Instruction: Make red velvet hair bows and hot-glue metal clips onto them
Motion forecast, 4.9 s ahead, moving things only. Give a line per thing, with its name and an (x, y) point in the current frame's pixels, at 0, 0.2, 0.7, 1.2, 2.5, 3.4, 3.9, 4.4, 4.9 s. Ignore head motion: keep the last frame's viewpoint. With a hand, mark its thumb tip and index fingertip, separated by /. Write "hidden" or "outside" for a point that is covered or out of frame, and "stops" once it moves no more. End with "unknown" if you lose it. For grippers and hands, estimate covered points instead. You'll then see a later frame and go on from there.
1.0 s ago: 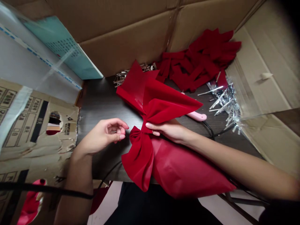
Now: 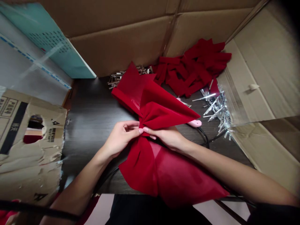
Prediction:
left hand: (145, 131)/(145, 127) (144, 131)/(141, 125) (140, 137)/(143, 134) (139, 133)/(142, 131) (142, 132)/(138, 126) (144, 132)/(144, 133) (150, 138)/(147, 133) (149, 136)/(149, 129) (143, 135)/(142, 128)
right hand: (142, 128)/(154, 134) (142, 127)/(147, 130) (140, 134)/(145, 131) (144, 129)/(147, 130) (144, 130)/(150, 134) (144, 134)/(151, 135) (145, 133)/(152, 136) (143, 130)/(151, 134) (143, 138)/(149, 135)

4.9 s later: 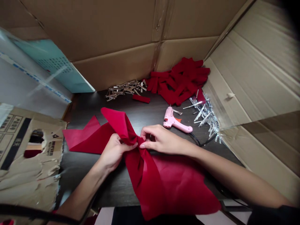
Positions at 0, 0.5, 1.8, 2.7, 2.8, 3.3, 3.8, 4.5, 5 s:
right hand: (140, 147)/(146, 143) (140, 143)/(149, 147) (141, 145)/(149, 147) (138, 144)/(145, 141) (138, 144)/(145, 141) (139, 144)/(144, 139) (137, 143)/(141, 139) (138, 143)/(144, 140) (136, 145)/(143, 144)

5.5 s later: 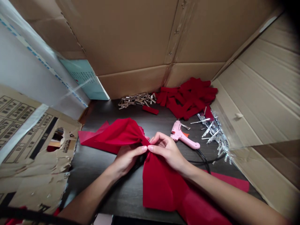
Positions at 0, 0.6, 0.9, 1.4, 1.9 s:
red velvet bow: (147, 146) (137, 147) (139, 146) (144, 147) (140, 145)
pink hot glue gun: (182, 136) (182, 136) (181, 134) (180, 132) (199, 122)
left hand: (147, 147)/(147, 138) (134, 151)/(136, 142) (135, 149)/(138, 140) (138, 148)/(145, 143) (135, 145)/(143, 141)
right hand: (147, 147)/(154, 145) (167, 131)/(166, 132) (185, 141)/(184, 136) (188, 140)/(183, 135) (193, 129)/(193, 125)

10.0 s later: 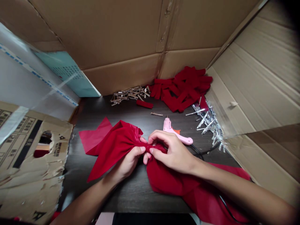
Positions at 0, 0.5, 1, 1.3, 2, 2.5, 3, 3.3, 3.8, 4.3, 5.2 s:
red velvet bow: (148, 148) (147, 148) (146, 148) (146, 150) (147, 147) (147, 147) (147, 145) (145, 146) (145, 147) (146, 149) (142, 143)
left hand: (145, 147)/(148, 148) (146, 146)/(148, 146) (144, 147)/(146, 144) (144, 149)/(147, 147) (145, 145)/(144, 150) (144, 145)/(144, 155) (145, 140)/(147, 145) (143, 140)/(145, 152) (143, 142)/(144, 153) (145, 143)/(144, 152) (114, 121)/(126, 117)
right hand: (152, 149)/(150, 147) (149, 150)/(151, 146) (145, 150)/(153, 148) (146, 152)/(154, 149) (147, 150)/(149, 145) (147, 149)/(151, 148) (148, 146)/(152, 144) (147, 148)/(154, 144) (145, 150)/(148, 148) (146, 153)/(148, 152) (144, 148)/(143, 148)

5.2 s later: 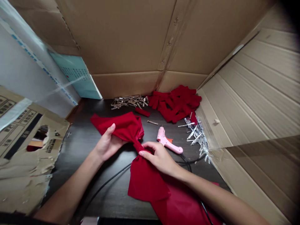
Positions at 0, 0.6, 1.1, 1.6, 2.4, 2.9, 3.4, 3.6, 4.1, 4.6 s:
red velvet bow: (138, 147) (136, 151) (132, 162) (134, 158) (134, 158) (135, 159) (136, 159) (136, 159) (135, 159) (132, 149)
left hand: (117, 123)/(127, 121) (103, 117)/(115, 109) (94, 87)/(106, 80) (131, 137)/(138, 138) (119, 130)/(115, 128) (134, 156)/(134, 157) (131, 156)/(133, 155) (131, 156)/(133, 155) (131, 159)/(133, 155) (128, 147)/(130, 146)
right hand: (139, 152)/(138, 152) (139, 154)/(136, 156) (135, 165)/(132, 167) (137, 159)/(134, 163) (138, 159)/(140, 160) (138, 158)/(139, 160) (139, 159)/(140, 158) (140, 159)/(141, 157) (137, 159)/(140, 157) (140, 155)/(139, 153)

